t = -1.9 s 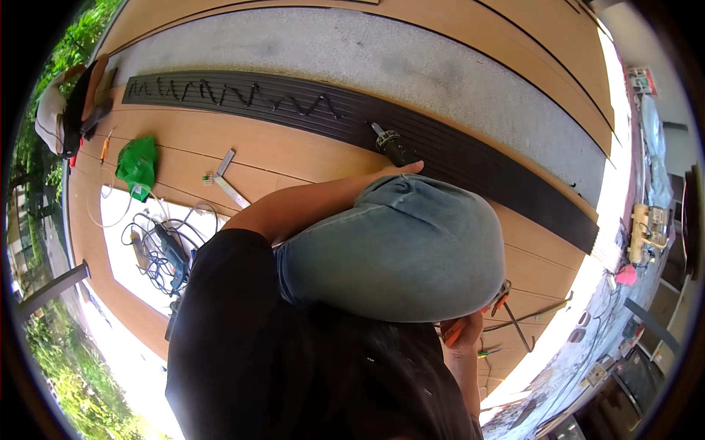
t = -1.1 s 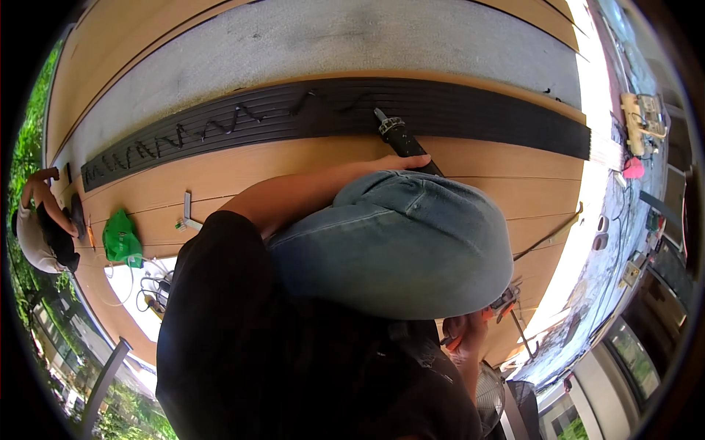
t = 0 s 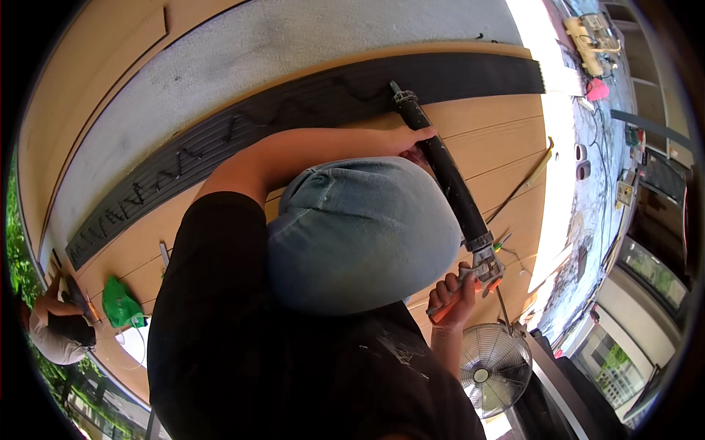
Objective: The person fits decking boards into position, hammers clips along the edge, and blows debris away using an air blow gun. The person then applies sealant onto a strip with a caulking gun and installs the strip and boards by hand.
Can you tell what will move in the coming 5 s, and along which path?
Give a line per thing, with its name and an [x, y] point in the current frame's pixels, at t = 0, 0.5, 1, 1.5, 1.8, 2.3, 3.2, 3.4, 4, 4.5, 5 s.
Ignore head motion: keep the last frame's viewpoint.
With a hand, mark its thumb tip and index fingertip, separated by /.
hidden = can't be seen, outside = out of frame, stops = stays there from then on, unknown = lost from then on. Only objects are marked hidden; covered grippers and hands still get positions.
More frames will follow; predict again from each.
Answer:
black caulking gun with orange handle: [452, 185] [466, 188] [485, 187] [500, 181] [511, 165] [526, 157] [544, 150] [546, 150] [557, 143] [565, 137] [576, 128]
left hand: [438, 128]/[434, 155] [450, 132]/[444, 160] [373, 159]/[374, 156] [349, 170]/[350, 164] [348, 171]/[351, 165] [348, 171]/[353, 166] [341, 173]/[345, 169] [341, 174]/[346, 171] [453, 40]/[447, 40] [446, 38]/[441, 37] [445, 39]/[442, 39]
right hand: [474, 276]/[463, 264] [479, 283]/[471, 265] [492, 273]/[491, 252] [504, 251]/[498, 238] [514, 227]/[510, 214] [526, 216]/[523, 203] [543, 193]/[537, 187] [542, 199]/[537, 192] [560, 197]/[555, 183] [568, 181]/[563, 170] [577, 165]/[574, 156]

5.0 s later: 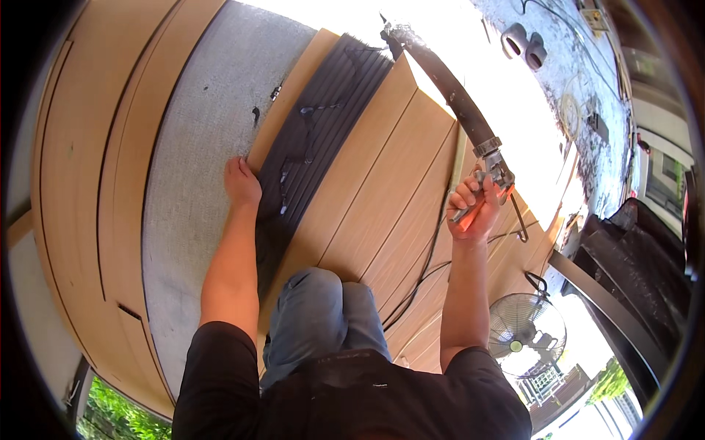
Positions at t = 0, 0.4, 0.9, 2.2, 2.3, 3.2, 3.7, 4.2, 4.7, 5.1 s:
black caulking gun with orange handle: [464, 107] [470, 98] [482, 75] [490, 13] [496, 14] outside outside [527, 139] [498, 190] [507, 194]
left hand: [242, 160]/[242, 159] [242, 164]/[243, 162] [244, 165]/[244, 164] [244, 168]/[244, 169] [245, 167]/[245, 167] [246, 169]/[246, 170] [248, 165]/[249, 166] [227, 167]/[230, 162] [209, 362]/[207, 357] [210, 417]/[205, 390]
right hand: [490, 180]/[478, 167] [504, 168]/[492, 149] [512, 139]/[500, 128] [518, 55]/[506, 50] [522, 52]/[511, 46] outside outside [508, 191]/[524, 171] [481, 231]/[491, 215] [452, 227]/[466, 212]

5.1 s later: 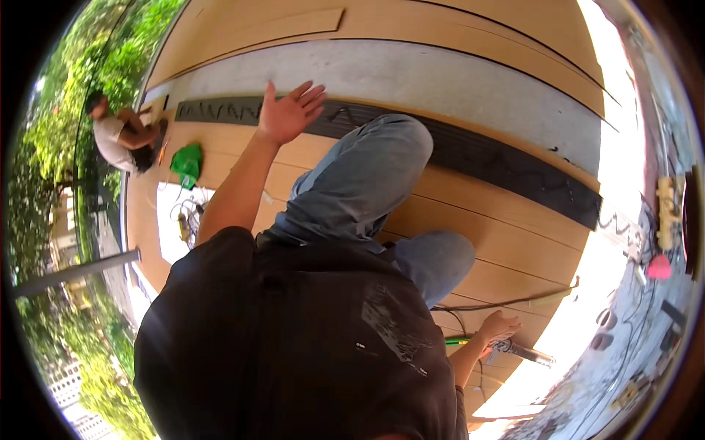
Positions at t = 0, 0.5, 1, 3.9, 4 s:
long tan decking board with dark ribbed underside: [438, 143] [438, 143] [438, 143] [348, 116] [349, 116]
left hand: [268, 85]/[310, 86] [198, 109]/[226, 90] [247, 196]/[245, 187] [274, 124]/[282, 129] [274, 124]/[282, 130]
right hand: [503, 310]/[519, 315] [473, 250]/[488, 245] [464, 224]/[477, 215] [453, 161]/[465, 149] [459, 160]/[470, 147]

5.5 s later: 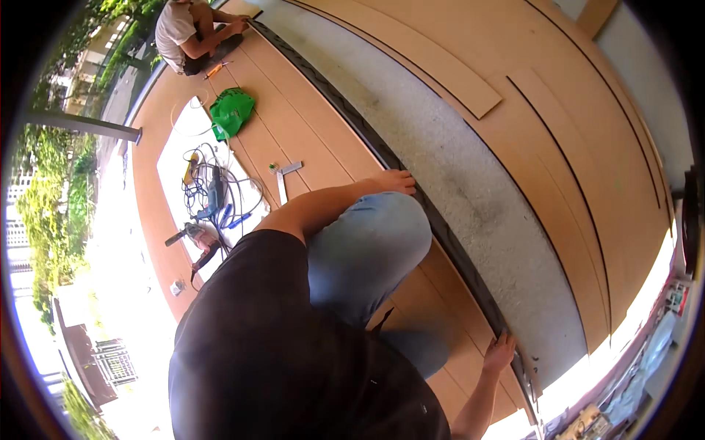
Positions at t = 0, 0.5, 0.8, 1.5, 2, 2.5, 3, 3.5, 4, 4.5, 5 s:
long tan decking board with dark ribbed underside: [446, 240] [453, 193] [461, 173] [444, 168] [438, 167] [433, 167] [428, 172] [449, 185] [468, 217] [467, 210] [462, 203]
left hand: [401, 194]/[411, 191] [421, 160]/[425, 158] [431, 135]/[429, 133] [414, 122]/[415, 121] [404, 124]/[410, 121] [401, 129]/[410, 126] [399, 134]/[408, 131] [396, 117]/[408, 115] [404, 123]/[412, 113] [405, 114]/[417, 107] [403, 114]/[415, 107]
right hand: [495, 341]/[505, 331] [532, 326]/[539, 319] [542, 304]/[551, 296] [526, 283]/[533, 277] [519, 280]/[527, 275] [516, 278]/[524, 272] [510, 277]/[517, 273] [511, 261]/[518, 254] [504, 244]/[508, 251] [505, 235]/[508, 237] [502, 231]/[505, 234]

